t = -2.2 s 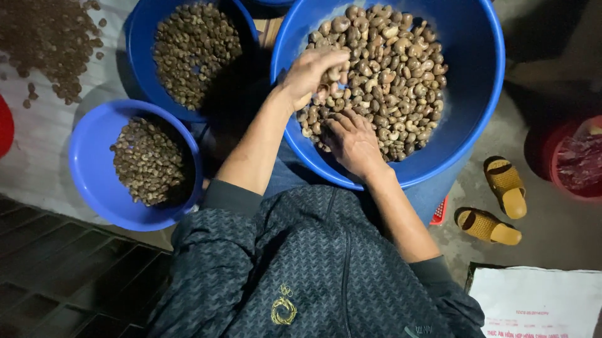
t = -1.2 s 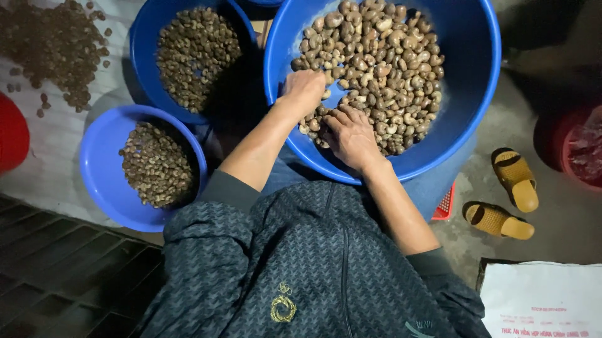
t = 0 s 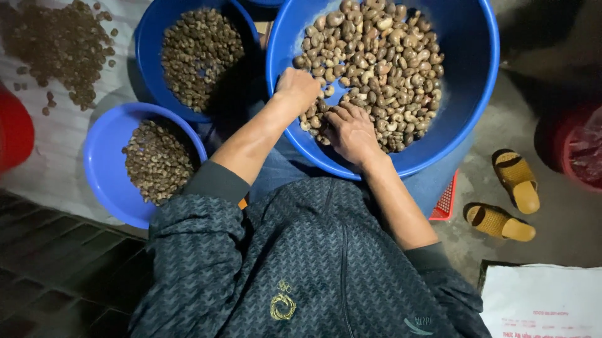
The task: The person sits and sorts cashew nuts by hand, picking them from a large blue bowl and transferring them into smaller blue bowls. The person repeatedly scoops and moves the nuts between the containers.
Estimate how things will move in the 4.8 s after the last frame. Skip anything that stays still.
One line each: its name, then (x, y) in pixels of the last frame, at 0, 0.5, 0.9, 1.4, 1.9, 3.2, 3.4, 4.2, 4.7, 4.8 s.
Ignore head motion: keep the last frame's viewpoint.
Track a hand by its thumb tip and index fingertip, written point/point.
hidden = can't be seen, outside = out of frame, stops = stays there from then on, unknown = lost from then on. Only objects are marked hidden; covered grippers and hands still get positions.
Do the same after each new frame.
handful of cashew nuts: hidden hidden hidden (410, 93) (394, 104) hidden hidden hidden hidden hidden
small handful of cashew nuts: hidden (295, 55) (289, 60) (316, 60) hidden hidden hidden hidden hidden hidden
left hand: (307, 91)/(305, 93) (305, 33)/(311, 38) (295, 35)/(310, 37) (331, 65)/(333, 69) (323, 88)/(329, 91) (343, 92)/(342, 90) (341, 98)/(339, 97) (340, 91)/(348, 80) (348, 85)/(352, 75) (346, 86)/(351, 77)
right hand: (328, 132)/(328, 114) (322, 112)/(318, 99) (308, 98)/(312, 86) (426, 76)/(416, 70) (398, 99)/(390, 96) (367, 120)/(368, 109) (372, 114)/(375, 103) (371, 125)/(367, 111) (390, 94)/(388, 83) (378, 90)/(377, 74)

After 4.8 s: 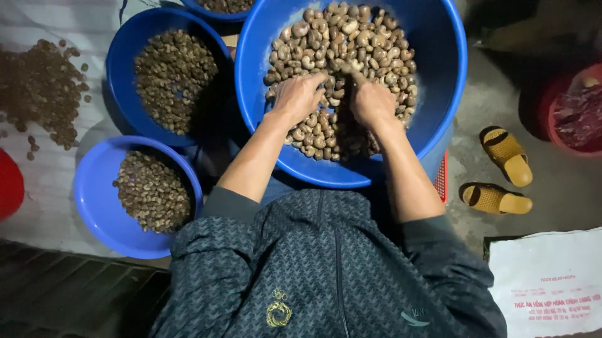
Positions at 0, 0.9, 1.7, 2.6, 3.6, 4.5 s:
left hand: (321, 92)/(324, 83) (326, 85)/(335, 65) (322, 92)/(320, 90) (343, 116)/(354, 106) (348, 105)/(364, 91) (371, 101)/(388, 85)
right hand: (352, 91)/(349, 76) (373, 130)/(376, 119) (374, 126)/(379, 108) (366, 135)/(365, 125) (361, 124)/(361, 101) (390, 122)/(394, 114)

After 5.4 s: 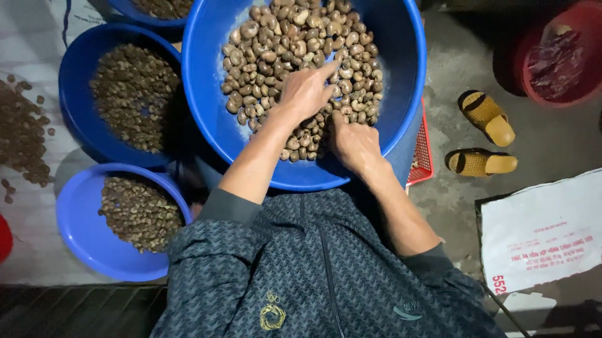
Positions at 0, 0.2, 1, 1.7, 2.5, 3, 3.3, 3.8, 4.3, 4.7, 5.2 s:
handful of cashew nuts: hidden hidden hidden hidden (331, 95) (293, 106) (299, 113) (442, 125) (423, 144) (418, 150) hidden
small handful of cashew nuts: hidden hidden (280, 78) (265, 95) (282, 97) hidden hidden hidden hidden hidden hidden
left hand: (326, 87)/(339, 53) (339, 78)/(344, 70) (288, 58)/(296, 53) (272, 75)/(276, 75) (287, 71)/(292, 79) (298, 89)/(301, 91) (295, 97)/(301, 92) (272, 113)/(275, 103) (322, 100)/(325, 95) (326, 100)/(324, 94) (293, 86)/(295, 85)
right hand: (338, 130)/(342, 124) (337, 137)/(340, 126) (351, 100)/(357, 93) (345, 96)/(355, 88) (329, 84)/(328, 83) (302, 86)/(287, 96) (302, 87)/(291, 93) (466, 105)/(448, 107) (432, 128)/(424, 133) (422, 131)/(429, 129) (406, 96)/(411, 76)

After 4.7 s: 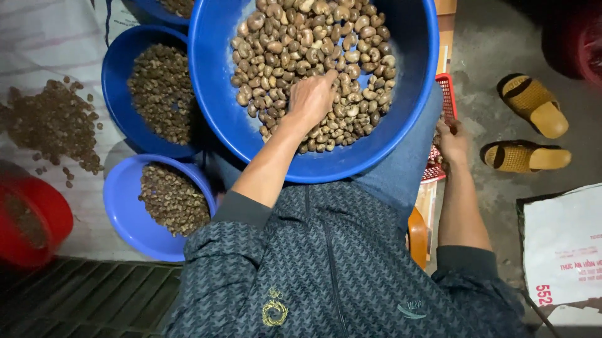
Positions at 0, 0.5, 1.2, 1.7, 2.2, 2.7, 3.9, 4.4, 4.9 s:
left hand: (335, 90)/(333, 83) (294, 78)/(297, 76) (273, 80)/(274, 74) (331, 63)/(339, 53) (341, 58)/(350, 47) (256, 82)/(260, 68) (281, 109)/(293, 92) (295, 94)/(295, 93) (339, 97)/(341, 97)
right hand: (442, 120)/(451, 119) (409, 86)/(413, 63) (302, 92)/(322, 58) (329, 135)/(337, 107) (357, 106)/(360, 92) (366, 59)/(364, 51) (437, 66)/(407, 85) (445, 69)/(413, 75) (448, 72)/(426, 61)

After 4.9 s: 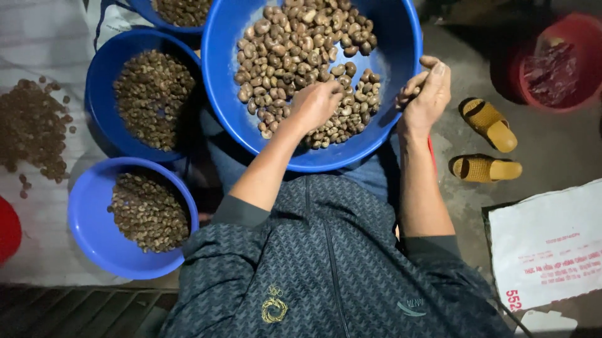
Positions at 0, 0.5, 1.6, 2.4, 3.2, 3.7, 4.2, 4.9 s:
handful of cashew nuts: (411, 92) (424, 94) hidden (395, 63) hidden hidden (363, 63) (366, 62)
small handful of cashew nuts: hidden hidden (287, 85) hidden hidden (276, 97) (305, 102) hidden
left hand: (338, 95)/(340, 96) (355, 93)/(358, 81) (290, 71)/(292, 70) (320, 92)/(324, 85) (328, 102)/(323, 95) (276, 72)/(284, 77) (312, 86)/(321, 88) (315, 99)/(318, 99)
right hand: (443, 66)/(421, 59) (457, 69)/(442, 55) (368, 81)/(373, 81) (418, 48)/(399, 52) (368, 97)/(372, 102) (361, 98)/(372, 98) (377, 25)/(359, 50) (361, 94)/(362, 87)

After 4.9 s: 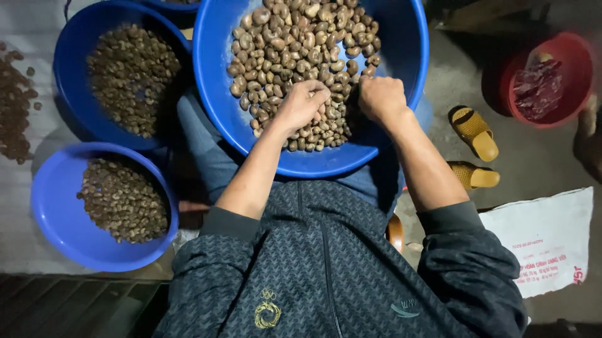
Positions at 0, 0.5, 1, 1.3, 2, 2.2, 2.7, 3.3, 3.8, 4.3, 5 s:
handful of cashew nuts: (393, 64) (392, 63) (405, 64) (413, 65) (435, 67) (440, 75) (441, 79) (403, 80) (376, 81) (421, 66) (402, 74)
left hand: (326, 95)/(329, 94) (328, 92)/(328, 94) (320, 84)/(324, 85) (319, 87)/(322, 86) (338, 100)/(342, 89) (344, 101)/(354, 93) (352, 89)/(350, 81) (290, 60)/(297, 64) (307, 90)/(313, 89) (329, 112)/(339, 98) (348, 101)/(351, 89)
right hand: (369, 92)/(371, 86) (413, 24)/(386, 46) (365, 89)/(367, 90) (358, 82)/(366, 75) (461, 41)/(425, 47) (463, 48)/(440, 61) (461, 52)/(442, 61) (357, 98)/(374, 95) (374, 60)/(375, 62) (447, 45)/(424, 40) (415, 50)/(404, 58)

